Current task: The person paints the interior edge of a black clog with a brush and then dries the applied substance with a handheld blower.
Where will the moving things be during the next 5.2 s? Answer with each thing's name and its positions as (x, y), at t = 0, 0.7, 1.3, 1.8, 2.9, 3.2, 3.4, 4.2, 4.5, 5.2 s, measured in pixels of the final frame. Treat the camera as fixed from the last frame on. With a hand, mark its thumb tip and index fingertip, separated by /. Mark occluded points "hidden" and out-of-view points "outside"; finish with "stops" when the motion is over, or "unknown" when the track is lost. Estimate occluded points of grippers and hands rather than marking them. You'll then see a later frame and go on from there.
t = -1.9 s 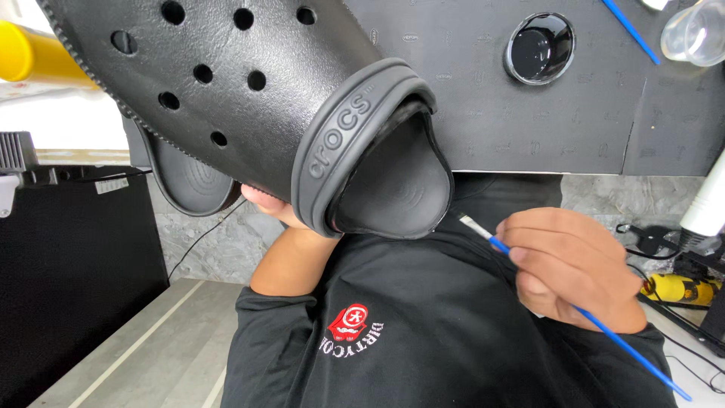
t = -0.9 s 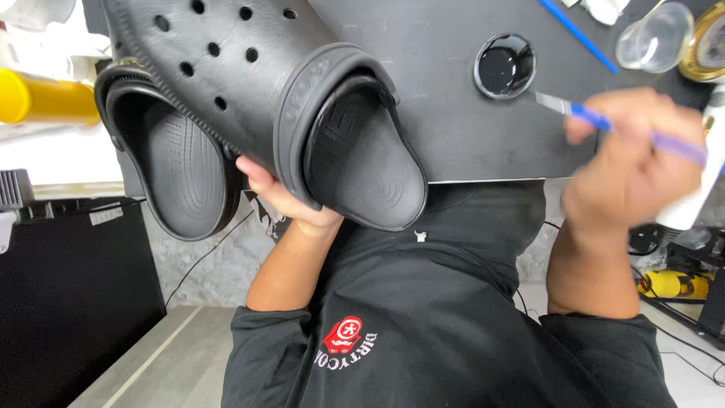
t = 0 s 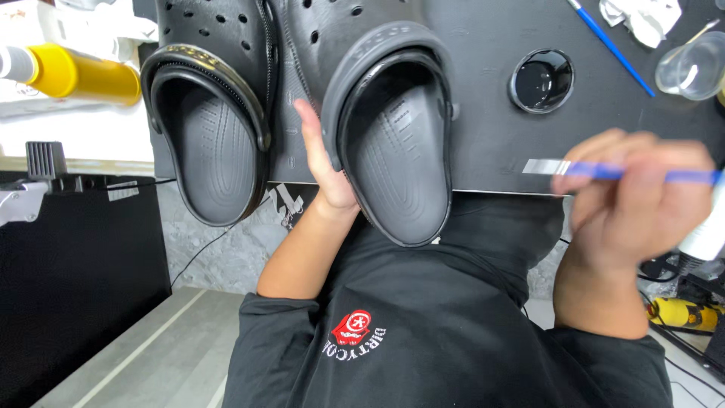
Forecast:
black Crocs clog: (372, 68) (411, 96) (422, 110) (432, 116) (429, 115) (425, 115) (424, 115) (418, 112) stops
blue-handled paintbrush: (646, 175) (551, 247) (531, 243) (521, 250) (527, 257) (536, 246) (530, 263) (532, 274) stops
left hand: (292, 105)/(384, 80) (316, 111)/(411, 100) (334, 122)/(416, 116) (339, 124)/(424, 120) (334, 126)/(424, 124) (331, 127)/(422, 121) (333, 126)/(422, 118) (326, 125)/(418, 118) (328, 126)/(419, 121) (323, 124)/(418, 118)
right hand: (646, 162)/(620, 166) (525, 252)/(511, 235) (515, 252)/(502, 227) (485, 258)/(483, 222) (484, 253)/(480, 229) (499, 246)/(490, 219) (487, 249)/(479, 229) (486, 263)/(477, 245) (495, 262)/(487, 248) (493, 271)/(487, 258)

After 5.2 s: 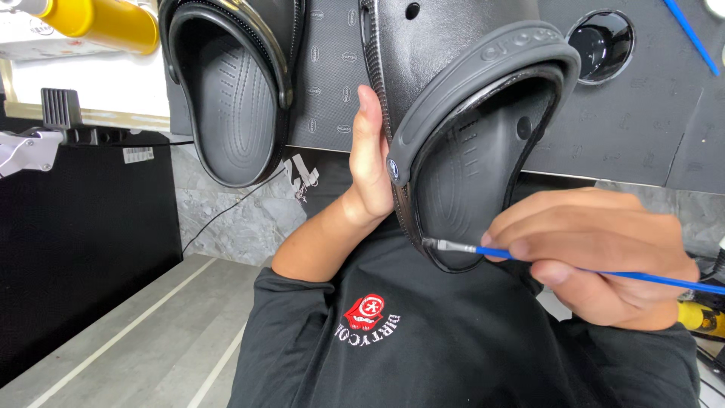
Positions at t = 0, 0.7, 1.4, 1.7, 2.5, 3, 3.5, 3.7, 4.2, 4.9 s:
black Crocs clog: (462, 82) (458, 75) (453, 82) (445, 86) (440, 88) (437, 85) (432, 83) (425, 81) (417, 72) (415, 66)
blue-handled paintbrush: (583, 269) (605, 285) (599, 280) (589, 292) (578, 296) (593, 295) (588, 284) (598, 277) (605, 281) (622, 265)
left hand: (357, 91)/(460, 93) (346, 83)/(450, 84) (336, 90)/(442, 90) (330, 95)/(429, 94) (324, 95)/(420, 98) (319, 95)/(417, 92) (315, 93)/(410, 89) (312, 94)/(405, 89) (306, 83)/(406, 76) (311, 66)/(412, 53)
right hand: (539, 265)/(533, 251) (558, 279)/(550, 264) (543, 283)/(532, 262) (511, 294)/(514, 271) (502, 298)/(506, 273) (523, 296)/(523, 276) (538, 291)/(526, 267) (539, 286)/(528, 262) (563, 285)/(546, 261) (627, 281)/(591, 248)

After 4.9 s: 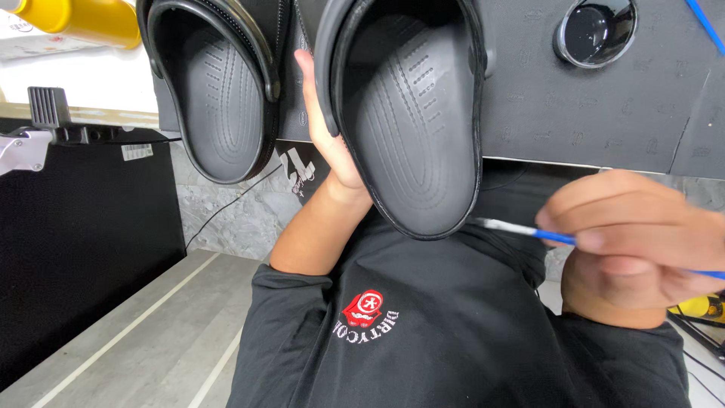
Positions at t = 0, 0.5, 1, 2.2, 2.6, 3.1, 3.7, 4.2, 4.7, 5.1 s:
black Crocs clog: (402, 51) (406, 38) (393, 47) (414, 72) (421, 72) (417, 69) (414, 72) (410, 72) (393, 67) (396, 70)
blue-handled paintbrush: (617, 252) (628, 252) (639, 265) (659, 223) (674, 210) (669, 216) (654, 243) (651, 242) (651, 276) (613, 297)
left hand: (295, 55)/(398, 37) (298, 39)/(412, 21) (282, 79)/(389, 55) (303, 111)/(414, 94) (312, 108)/(425, 87) (314, 103)/(424, 79) (310, 114)/(405, 92) (305, 115)/(410, 90) (299, 115)/(404, 85) (401, 65)/(475, 70)
right hand: (622, 267)/(586, 235) (641, 278)/(605, 236) (636, 258)/(599, 235) (652, 220)/(624, 198) (662, 211)/(637, 183) (648, 211)/(632, 187) (610, 226)/(618, 206) (610, 234)/(610, 211) (622, 264)/(615, 240) (633, 318)/(622, 276)

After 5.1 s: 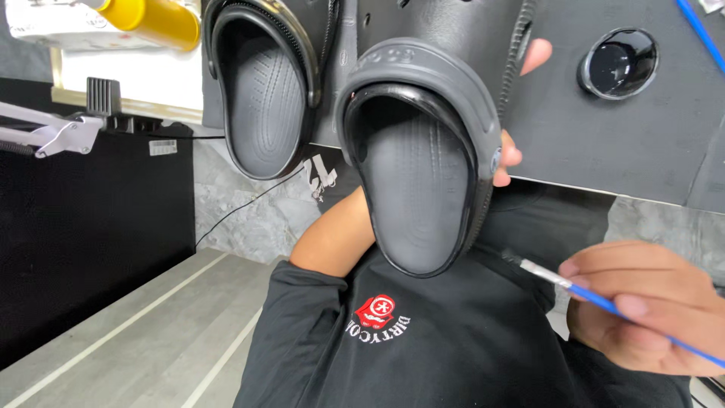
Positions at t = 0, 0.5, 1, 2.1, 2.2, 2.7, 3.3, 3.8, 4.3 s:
black Crocs clog: (431, 91) (410, 99) (346, 119) (329, 123) (332, 122) (333, 119) (342, 108) (345, 102) (341, 99)
blue-handled paintbrush: (629, 317) (564, 337) (548, 322) (568, 327) (565, 327) (578, 329) (593, 327) (612, 317) (649, 264)
left hand: (438, 86)/(503, 96) (471, 94)/(504, 100) (477, 128)/(480, 119) (470, 114)/(482, 121) (469, 115)/(481, 123) (477, 117)/(481, 123) (473, 93)/(490, 109) (471, 68)/(497, 94) (446, 63)/(487, 88)
right hand: (648, 338)/(638, 297) (537, 303)/(552, 296) (500, 292)/(504, 277) (522, 293)/(528, 280) (518, 287)/(523, 277) (523, 289)/(526, 279) (527, 280)/(533, 271) (548, 279)/(552, 269) (632, 242)/(614, 236)

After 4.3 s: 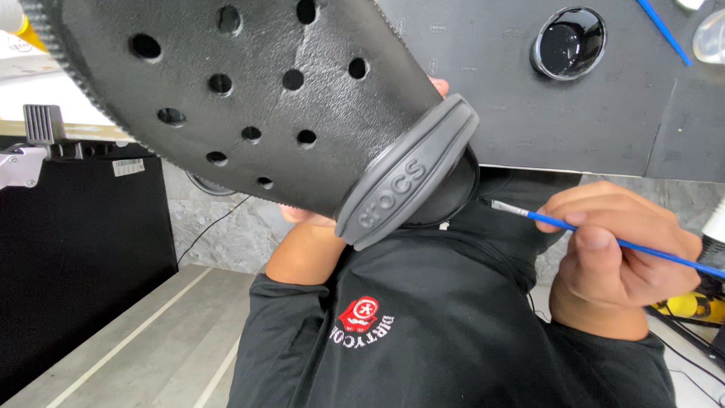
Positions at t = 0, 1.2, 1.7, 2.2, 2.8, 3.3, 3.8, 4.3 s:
black Crocs clog: (300, 102) (328, 33) (288, 100) (346, 101) (357, 104) (355, 103) (333, 84) (325, 80)
blue-handled paintbrush: (612, 239) (651, 188) (635, 231) (603, 252) (590, 265) (602, 264) (716, 59) (702, 76)
left hand: (400, 58)/(446, 80) (303, 153)/(363, 99) (305, 168)/(380, 117) (313, 194)/(396, 148) (310, 202)/(399, 161) (311, 204)/(406, 165) (295, 186)/(368, 131) (291, 180)/(369, 133)
right hand: (594, 220)/(578, 215) (606, 181)/(603, 172) (569, 207)/(569, 200) (540, 219)/(544, 219) (514, 219)/(529, 219) (554, 230)/(560, 225) (644, 58)/(636, 68) (670, 61)/(657, 73)

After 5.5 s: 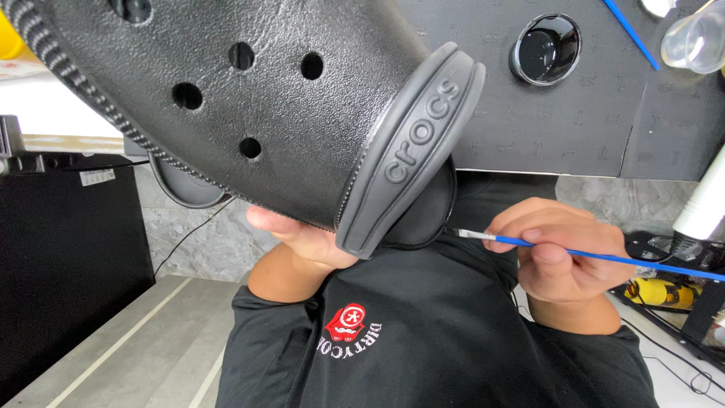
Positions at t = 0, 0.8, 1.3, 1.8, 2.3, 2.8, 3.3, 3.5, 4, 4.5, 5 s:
black Crocs clog: (283, 102) (284, 112) (291, 105) (312, 95) (348, 92) (361, 94) (359, 93) (355, 93) (335, 94) (298, 98) (277, 101)
blue-handled paintbrush: (589, 255) (591, 251) (599, 262) (595, 258) (584, 241) (578, 240) (578, 253) (585, 254) (581, 301) (574, 320) (557, 329)
left hand: (267, 186)/(360, 135) (263, 186)/(359, 137) (264, 190)/(358, 139) (269, 201)/(356, 153) (274, 181)/(351, 126) (279, 161)/(376, 120) (274, 159)/(373, 114) (273, 159)/(373, 120) (264, 180)/(340, 126) (241, 194)/(313, 128) (236, 191)/(331, 139)
right hand: (548, 240)/(535, 223) (548, 237)/(531, 226) (551, 237)/(541, 221) (547, 231)/(541, 211) (543, 223)/(536, 200) (533, 216)/(534, 194) (525, 220)/(523, 212) (527, 225)/(526, 223) (513, 258)/(520, 248) (520, 284)/(530, 267) (508, 302)/(523, 281)

